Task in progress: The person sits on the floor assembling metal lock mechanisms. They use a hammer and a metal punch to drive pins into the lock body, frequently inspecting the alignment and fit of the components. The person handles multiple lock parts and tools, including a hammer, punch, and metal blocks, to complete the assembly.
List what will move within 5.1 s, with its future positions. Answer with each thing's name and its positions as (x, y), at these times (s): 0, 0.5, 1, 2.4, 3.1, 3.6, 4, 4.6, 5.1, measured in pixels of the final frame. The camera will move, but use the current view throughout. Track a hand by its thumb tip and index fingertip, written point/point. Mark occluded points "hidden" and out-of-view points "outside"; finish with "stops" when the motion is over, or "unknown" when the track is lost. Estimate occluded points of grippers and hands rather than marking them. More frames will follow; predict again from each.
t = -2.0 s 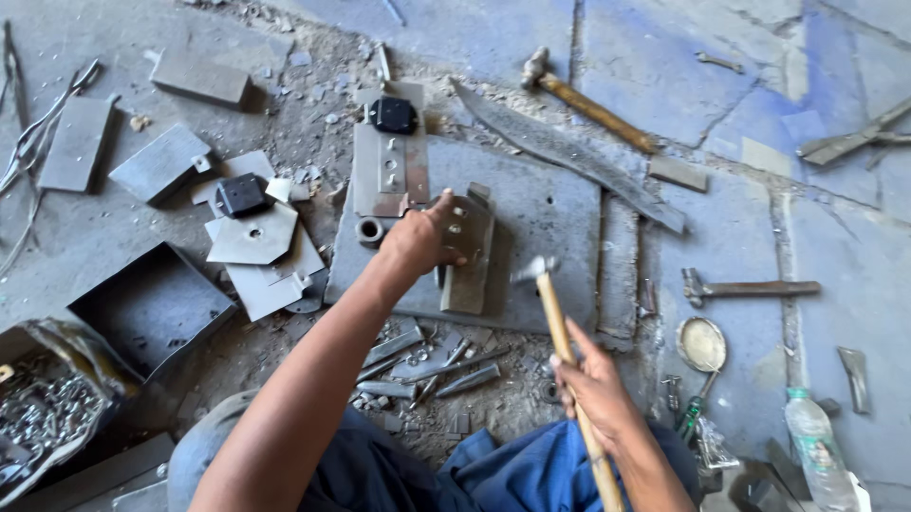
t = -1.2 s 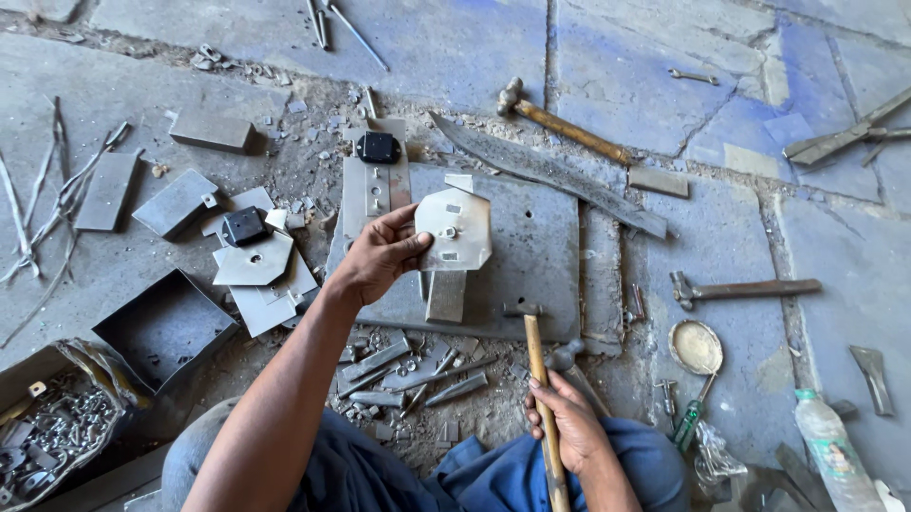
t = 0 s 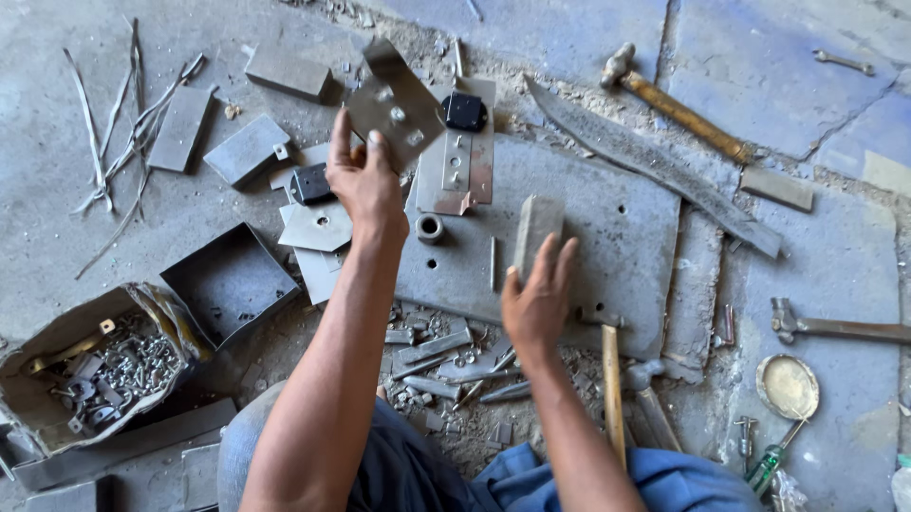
octagonal metal plate with two slots: (396, 114) (383, 68) (428, 73) (533, 297) (539, 307) (600, 325) (596, 328) (593, 330) (600, 339)
long lock base plate with black box and copper-tinted edge: (457, 146) (457, 146) (457, 146) (550, 276) (557, 290) (635, 299) (627, 303) (617, 309) (624, 319)
thick rectangular metal block: (538, 242) (638, 237) stops
left hand: (376, 137)/(344, 109) (366, 98)/(327, 63) (403, 102)/(368, 60) (505, 274)/(484, 250) (527, 281)/(526, 294) (593, 318)/(583, 301) (580, 310)/(573, 308) (579, 313)/(567, 313) (587, 349)/(576, 324)
right hand: (514, 268)/(559, 238) (562, 255)/(570, 230) (473, 231)/(476, 197) (544, 350)/(539, 335) (575, 312)/(569, 301) (640, 324)/(630, 311) (629, 339)/(626, 321) (627, 351)/(619, 328) (629, 337)/(623, 330)

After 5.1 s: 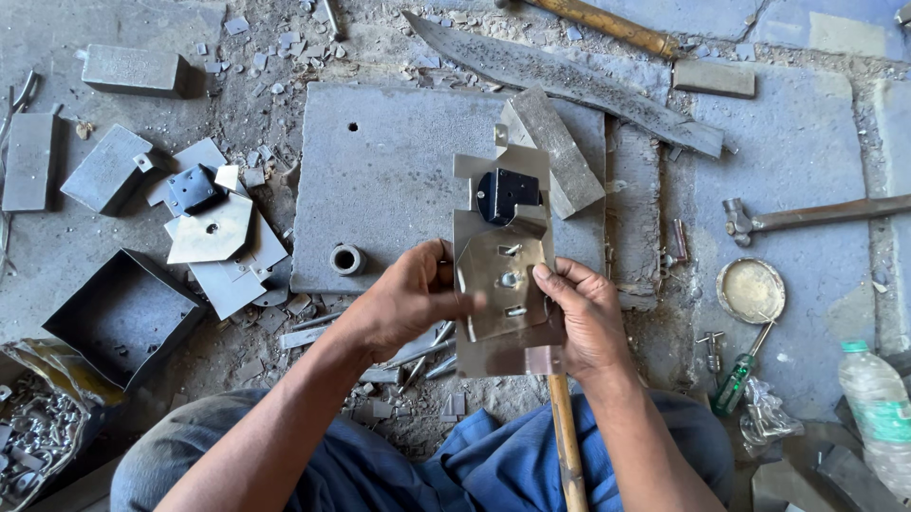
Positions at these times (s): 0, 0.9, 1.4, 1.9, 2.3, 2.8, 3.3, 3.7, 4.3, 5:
left hand: (480, 297)/(477, 270) (463, 251)/(465, 271) (461, 248)/(464, 268) (475, 250)/(473, 266) (476, 275)/(476, 272) (459, 244)/(467, 269) (458, 244)/(468, 269) (462, 249)/(468, 268) (481, 296)/(483, 272) (487, 298)/(489, 268)
right hand: (542, 270)/(536, 265) (536, 294)/(530, 264) (532, 293)/(525, 266) (543, 290)/(537, 256) (545, 281)/(536, 261) (533, 299)/(525, 267) (534, 303)/(526, 272) (533, 303)/(526, 267) (553, 281)/(546, 269) (557, 274)/(548, 264)

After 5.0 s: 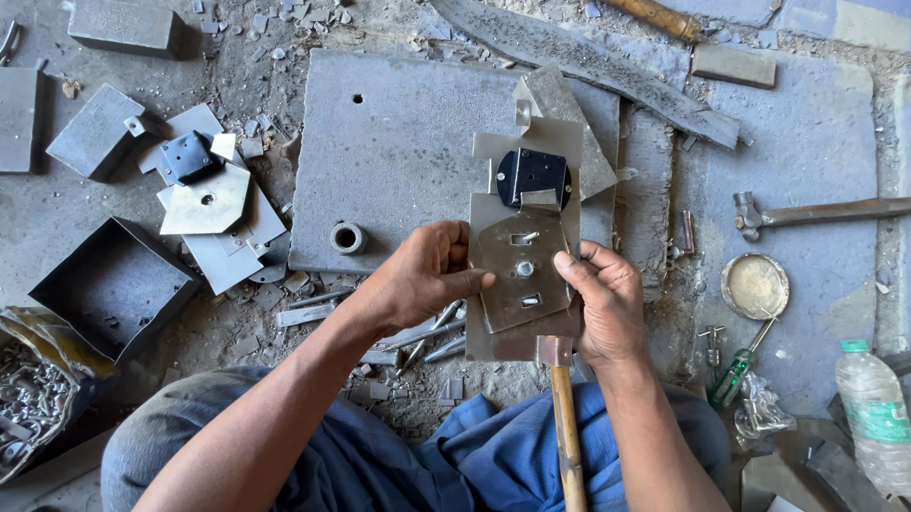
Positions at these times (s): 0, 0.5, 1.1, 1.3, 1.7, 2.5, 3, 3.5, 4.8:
octagonal metal plate with two slots: (524, 267) (505, 260) (520, 272) (678, 266) (672, 277) (655, 282) (623, 282) (603, 280) (573, 269)
long lock base plate with black box and copper-tinted edge: (525, 239) (508, 230) (508, 249) (483, 230) (406, 144) (390, 152) stops
left hand: (494, 279)/(495, 248) (466, 225)/(479, 245) (468, 228)/(487, 247) (435, 214)/(449, 219) (362, 157)/(381, 159) (410, 161)/(378, 156) (462, 181)/(448, 166) (473, 191)/(461, 176) (533, 244)/(539, 251)
right hand: (563, 257)/(554, 246) (538, 270)/(566, 214) (567, 244)/(578, 226) (637, 239)/(620, 219) (631, 246)/(597, 225) (631, 253)/(580, 232) (610, 260)/(569, 235) (579, 264)/(549, 246) (532, 270)/(520, 275)

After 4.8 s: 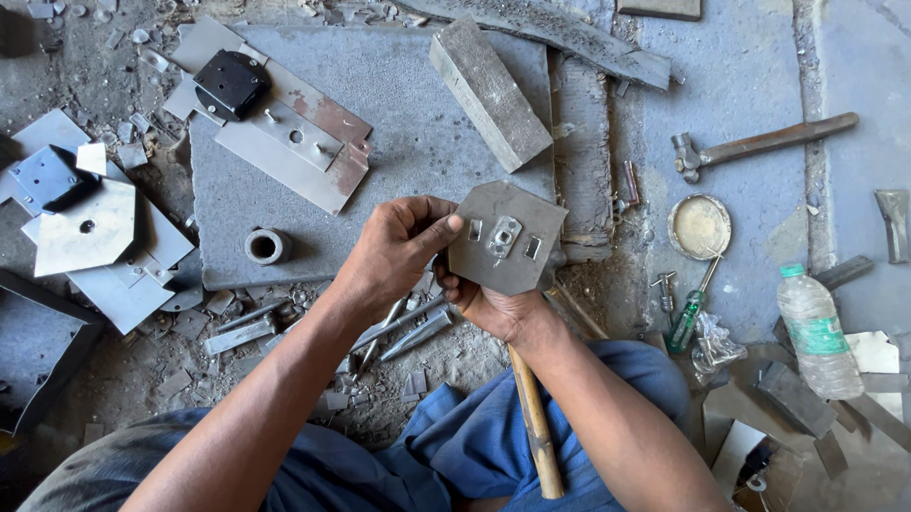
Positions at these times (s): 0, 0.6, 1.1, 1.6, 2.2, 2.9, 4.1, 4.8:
octagonal metal plate with two slots: (504, 238) (507, 244) (508, 246) (492, 222) (168, 72) (187, 100) outside outside
left hand: (460, 219)/(467, 223) (461, 232)/(472, 226) (462, 235)/(473, 230) (446, 207)/(443, 218) (71, 61)/(95, 48) (92, 73)/(109, 63) (140, 5)/outside (152, 27)/outside
right hand: (463, 242)/(451, 248) (474, 244)/(453, 242) (485, 241)/(456, 242) (463, 243)/(448, 234) (450, 248)/(438, 242) (441, 252)/(430, 243) (363, 371)/(359, 358) (350, 372)/(337, 369)

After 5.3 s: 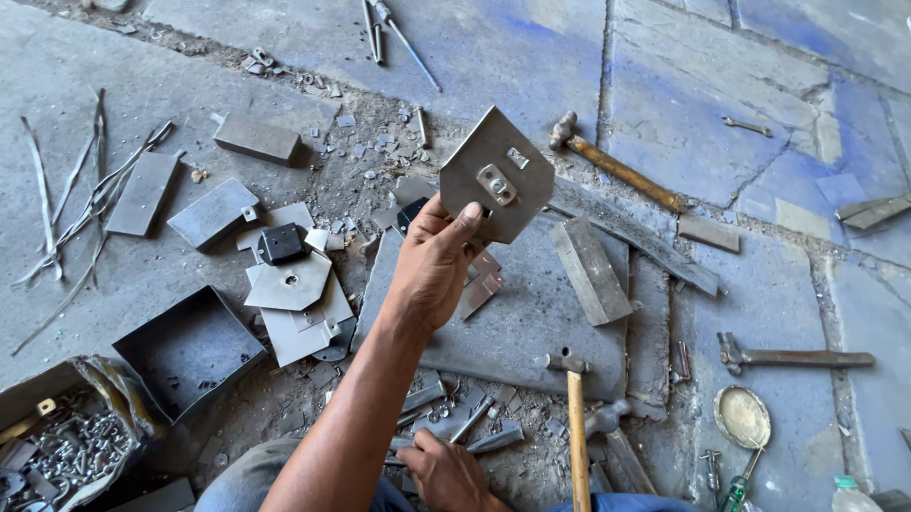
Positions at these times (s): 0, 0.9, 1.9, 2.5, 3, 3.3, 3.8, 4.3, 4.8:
octagonal metal plate with two slots: (497, 179) (403, 149) (494, 192) (452, 181) (501, 231) (531, 241) (547, 297) (533, 303) (529, 315)
thick rectangular metal block: (591, 272) (591, 272) (550, 290) (535, 309) (525, 303) (532, 298) (505, 299) stops
thin metal file: hidden (594, 321) hidden (560, 324) (550, 316) (576, 308) (573, 296) (557, 295) (562, 337)
left hand: (474, 209)/(478, 189) (367, 177)/(393, 172) (470, 197)/(488, 202) (400, 195)/(440, 187) (484, 231)/(492, 217) (518, 264)/(524, 248) (518, 331)/(537, 305) (479, 281)/(475, 248) (376, 178)/(356, 159)
right hand: (411, 467)/(405, 460) (561, 319)/(568, 327) (534, 333)/(573, 334) (517, 342)/(546, 349) (519, 338)/(541, 338) (562, 316)/(542, 334) (561, 311)/(544, 310) (547, 318)/(530, 317) (542, 324)/(544, 336)

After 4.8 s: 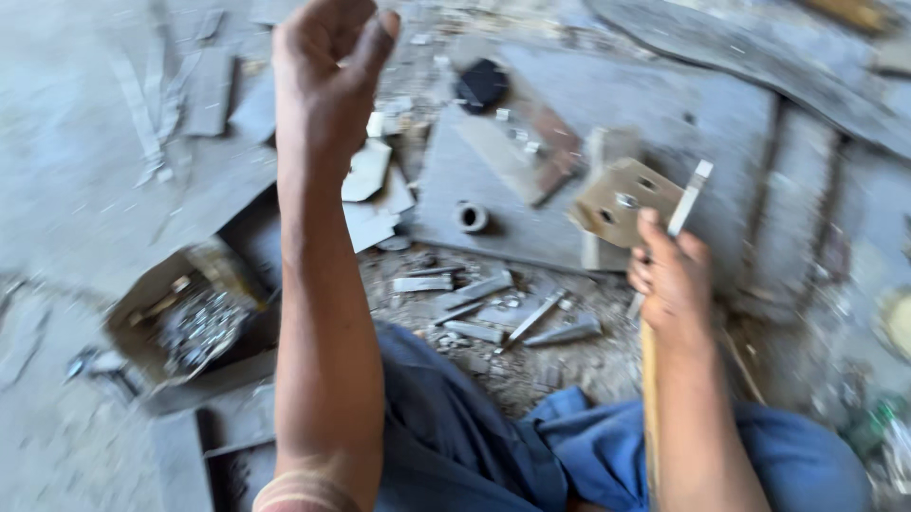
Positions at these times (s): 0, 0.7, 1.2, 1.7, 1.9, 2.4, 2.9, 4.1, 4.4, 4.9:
octagonal metal plate with two slots: (628, 202) (625, 198) (619, 196) (616, 197) (613, 195) (616, 197) (614, 199) (585, 190) stops
thin metal file: (673, 230) (668, 231) (661, 230) (661, 231) (655, 229) (657, 231) (658, 233) (635, 215) stops
octagonal metal plate with one hole and bent tab: (364, 168) (363, 160) (403, 131) (408, 117) (402, 117) (350, 175) (346, 182) stops
grey lock base plate with black box: (373, 210) (373, 210) (340, 177) (336, 189) stops
left hand: (397, 20)/outside (348, 171)/(319, 169) (328, 108)/(329, 138) (429, 127)/(404, 113) (398, 113)/(381, 112) (331, 178)/(333, 177) (305, 168)/(292, 155) (563, 171)/(573, 180) (565, 165)/(577, 172) (567, 163)/(581, 168)
right hand: (644, 214)/(646, 229) (646, 210)/(646, 221) (637, 206)/(639, 221) (636, 210)/(635, 220) (633, 208)/(634, 222) (635, 208)/(635, 223) (633, 210)/(633, 224) (614, 212)/(615, 233) stops

